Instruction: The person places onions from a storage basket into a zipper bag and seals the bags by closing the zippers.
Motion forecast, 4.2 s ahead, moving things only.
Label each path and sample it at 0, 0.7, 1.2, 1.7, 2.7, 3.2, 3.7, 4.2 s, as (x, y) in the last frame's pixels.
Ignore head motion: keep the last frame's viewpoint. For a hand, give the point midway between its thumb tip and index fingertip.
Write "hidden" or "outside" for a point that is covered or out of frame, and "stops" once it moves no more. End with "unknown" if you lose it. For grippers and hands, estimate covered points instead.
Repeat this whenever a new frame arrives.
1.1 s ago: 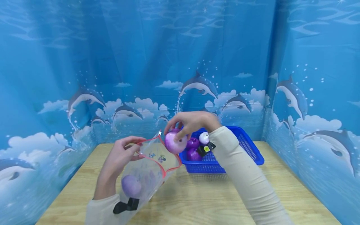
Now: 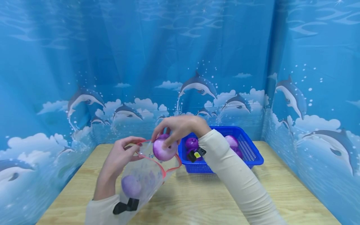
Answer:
pink and purple onion: (165, 148) (163, 152) (139, 184) (140, 189) stops
right hand: (157, 146) (155, 151) (161, 142) (176, 137) (197, 140) (202, 144) (199, 145) (197, 148)

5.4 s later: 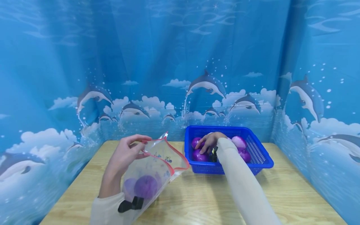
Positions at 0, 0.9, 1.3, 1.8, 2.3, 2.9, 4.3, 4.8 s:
purple onion with pale end: (201, 156) (201, 154) (201, 151) (201, 148) (199, 145) (196, 143) (189, 140) (186, 142)
right hand: (197, 151) (197, 150) (197, 147) (196, 144) (195, 140) (192, 139) (185, 137) (182, 138)

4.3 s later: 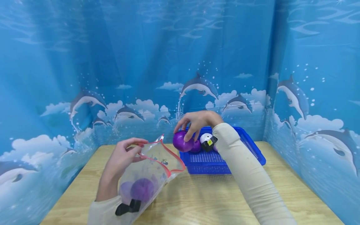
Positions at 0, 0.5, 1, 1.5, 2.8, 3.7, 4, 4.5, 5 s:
purple onion with pale end: (183, 141) (180, 142) (175, 145) (171, 148) (154, 181) stops
right hand: (179, 138) (176, 139) (170, 142) (165, 146) (168, 143) (199, 140) (206, 141) (216, 143) (224, 147)

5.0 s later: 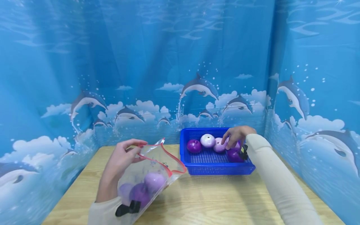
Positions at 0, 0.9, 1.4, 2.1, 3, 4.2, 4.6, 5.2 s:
large dark purple onion: (236, 156) (236, 156) (233, 155) (230, 155) (229, 154) (222, 150) (219, 149) (216, 147)
right hand: (224, 147) (229, 149) (229, 150) (226, 152) (225, 151) (216, 146) (214, 146) (211, 144)

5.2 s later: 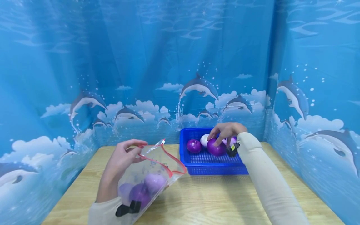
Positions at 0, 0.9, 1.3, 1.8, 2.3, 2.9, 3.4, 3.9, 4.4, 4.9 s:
large dark purple onion: (216, 147) (208, 144) (203, 144) (198, 143) (193, 144) (186, 146) (179, 147) (174, 150) (168, 153) (164, 153)
right hand: (210, 143) (202, 141) (197, 140) (192, 140) (187, 142) (180, 145) (173, 146) (167, 149) (160, 153) (156, 155)

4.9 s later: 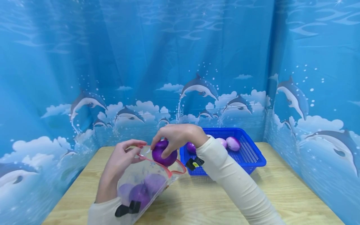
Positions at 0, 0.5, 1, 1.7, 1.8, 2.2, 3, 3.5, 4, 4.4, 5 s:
large dark purple onion: (164, 153) (167, 171) stops
right hand: (156, 155) (155, 151) (166, 145) (187, 141) (189, 141) (198, 140) (207, 138) (206, 139) (204, 142) (206, 143) (203, 145)

